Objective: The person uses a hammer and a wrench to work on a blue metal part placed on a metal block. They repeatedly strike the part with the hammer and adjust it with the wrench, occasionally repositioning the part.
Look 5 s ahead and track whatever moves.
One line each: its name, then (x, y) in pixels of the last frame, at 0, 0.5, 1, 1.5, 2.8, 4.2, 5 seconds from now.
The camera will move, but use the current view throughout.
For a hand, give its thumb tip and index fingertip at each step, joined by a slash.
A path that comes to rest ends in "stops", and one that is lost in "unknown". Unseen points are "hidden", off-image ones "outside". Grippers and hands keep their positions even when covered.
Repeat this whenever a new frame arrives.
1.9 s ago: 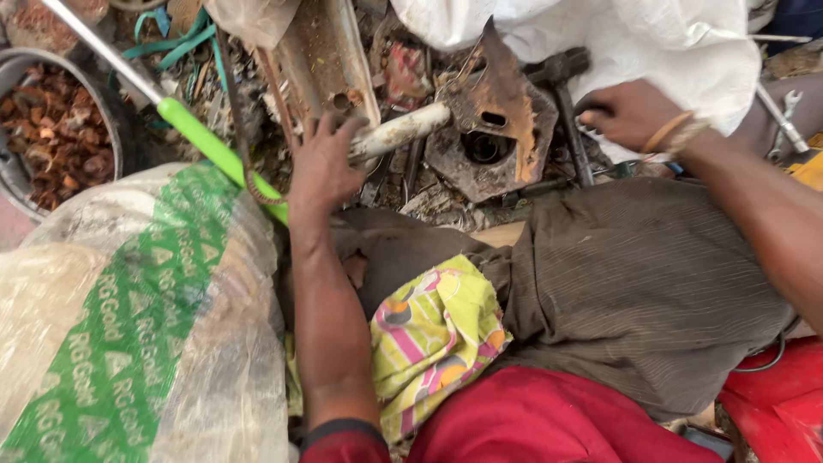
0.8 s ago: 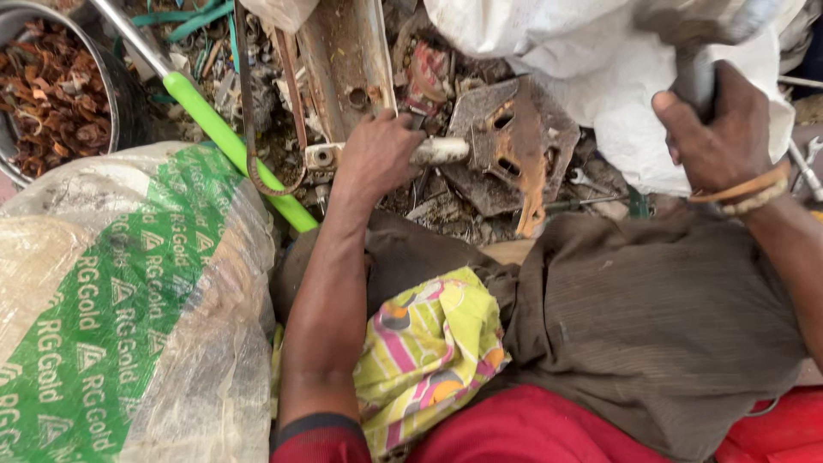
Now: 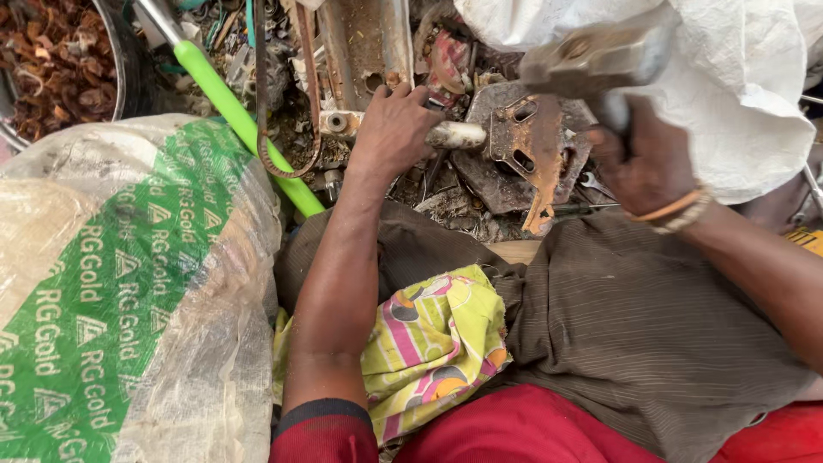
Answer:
steel hammer: (604, 80) (553, 108) (535, 142) (537, 159) (578, 125) (664, 87) (664, 87)
white metal tube with rusty bracket: (463, 135) (463, 136) (464, 137) (465, 137) (468, 135) (513, 125) (614, 146)
left hand: (430, 160)/(440, 122) (427, 148)/(445, 123) (424, 153)/(441, 123) (427, 156)/(444, 118) (432, 154)/(440, 114) (467, 124)/(471, 90) (690, 148)/(763, 107)
right hand: (586, 131)/(603, 121) (566, 134)/(585, 134) (558, 176)/(576, 168) (564, 192)/(577, 176) (581, 156)/(598, 134) (743, 443)/(767, 431) outside

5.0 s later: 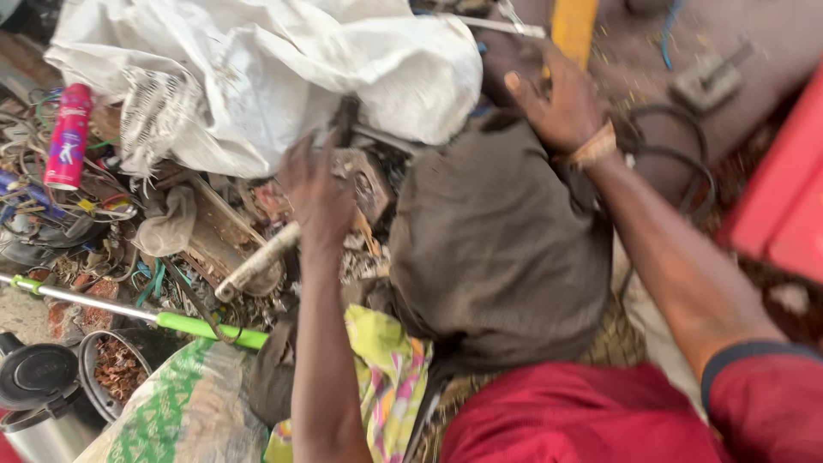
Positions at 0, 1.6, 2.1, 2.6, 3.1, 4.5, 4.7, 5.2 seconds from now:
white metal tube with rusty bracket: (285, 238) (295, 252) (297, 260) stops
long double ring wrench: hidden hidden (257, 317) (305, 328) (290, 326) (291, 334) (301, 324) (194, 377)
left hand: (355, 171)/(335, 133) (218, 291)/(202, 288) (300, 284)/(270, 281) (306, 286)/(281, 287) stops
right hand: (499, 82)/(523, 28) (453, 60)/(460, 56) (358, 292)/(361, 295) (361, 303)/(370, 309) (360, 290)/(364, 297) (335, 295)/(337, 303) (345, 286)/(351, 295) (314, 293)/(315, 286)

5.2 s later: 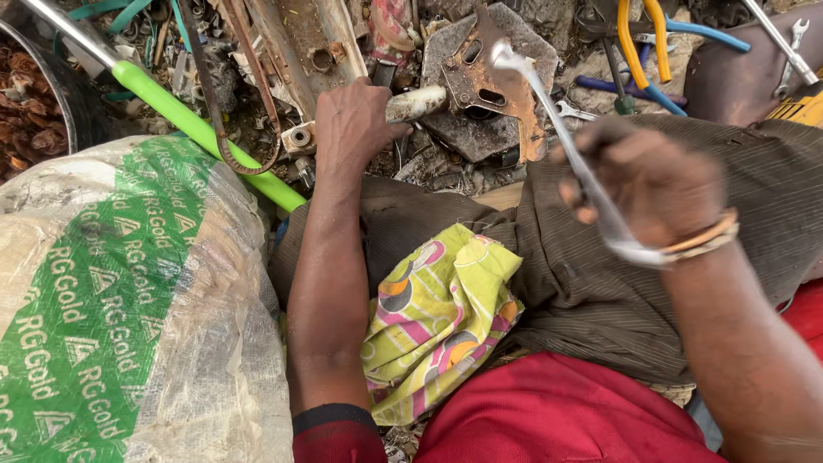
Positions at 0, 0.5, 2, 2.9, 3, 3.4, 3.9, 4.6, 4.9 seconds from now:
long double ring wrench: (570, 152) (501, 167) outside (673, 24) stops
short combination wrench: (579, 113) (579, 113) (579, 113) (579, 113) (574, 116) (564, 123) (542, 137) (452, 150) (445, 145)
right hand: (597, 147)/(580, 140) (501, 161)/(496, 152) (717, 24)/(730, 24) (597, 88)/(601, 81) (576, 117)/(580, 112) (588, 74)/(608, 35) (537, 128)/(528, 149) (454, 134)/(448, 136) (448, 131)/(438, 133)

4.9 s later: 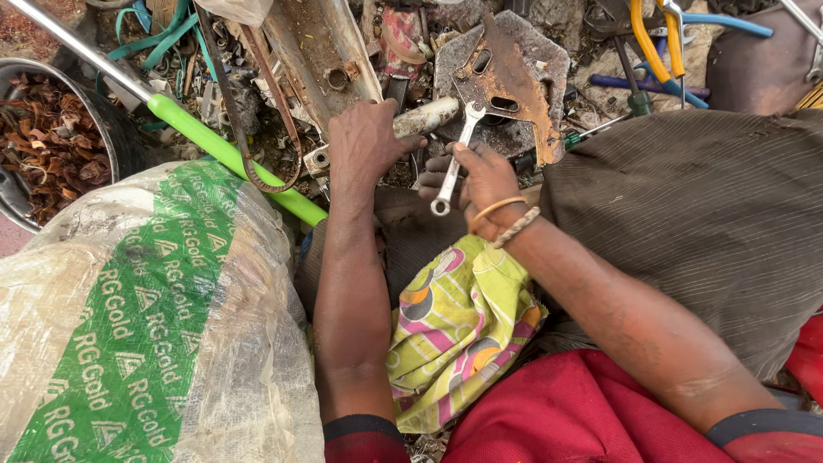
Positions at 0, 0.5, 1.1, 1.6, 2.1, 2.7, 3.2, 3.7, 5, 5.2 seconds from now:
short combination wrench: (458, 159) (458, 153) (473, 174) (451, 150) (485, 162) (494, 163) (481, 184) (428, 148) (436, 132) (442, 148)
left hand: (425, 147)/(387, 125) (425, 148)/(390, 128) (426, 148)/(393, 126) (419, 141)/(394, 129) (424, 148)/(390, 133) (431, 145)/(396, 129) (427, 149)/(395, 120) (398, 154)/(377, 130) (388, 138)/(384, 129) (401, 150)/(378, 132)
right hand: (460, 146)/(451, 148) (457, 145)/(444, 149) (471, 170)/(480, 153) (461, 133)/(445, 140) (480, 144)/(468, 156) (512, 154)/(495, 147) (487, 172)/(482, 170) (431, 143)/(426, 145) (433, 109)/(425, 123) (442, 125)/(428, 141)

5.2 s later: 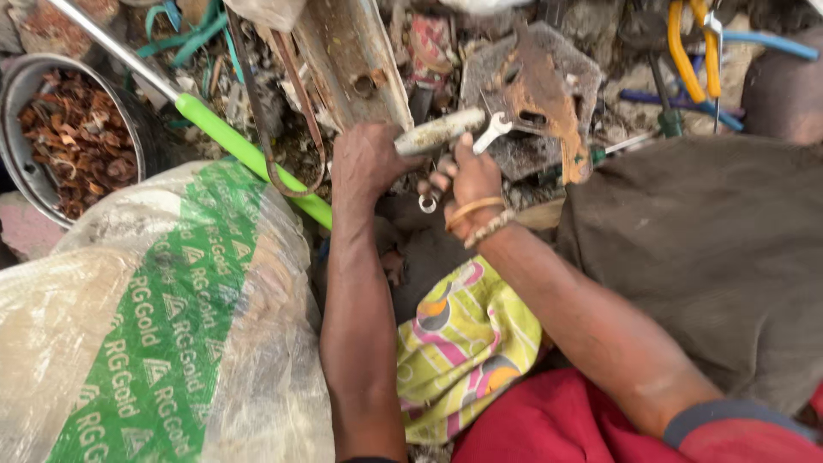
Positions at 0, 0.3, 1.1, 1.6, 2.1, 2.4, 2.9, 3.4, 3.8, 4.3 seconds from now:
short combination wrench: (465, 162) (459, 150) (537, 185) (542, 162) (532, 154) (541, 144) (555, 123) (609, 17) (721, 103) (737, 114)
left hand: (424, 161)/(402, 142) (423, 153)/(407, 136) (427, 164)/(404, 143) (431, 167)/(403, 142) (429, 165)/(403, 142) (429, 165)/(403, 141) (426, 166)/(403, 146) (422, 165)/(401, 141) (421, 154)/(401, 127) (419, 156)/(397, 124)
right hand: (465, 138)/(451, 153) (464, 127)/(454, 138) (509, 174)/(528, 193) (549, 164)/(535, 138) (533, 181)/(520, 138) (547, 165)/(522, 133) (573, 142)/(527, 118) (647, 46)/(635, 30) (728, 111)/(747, 102) (721, 11)/outside

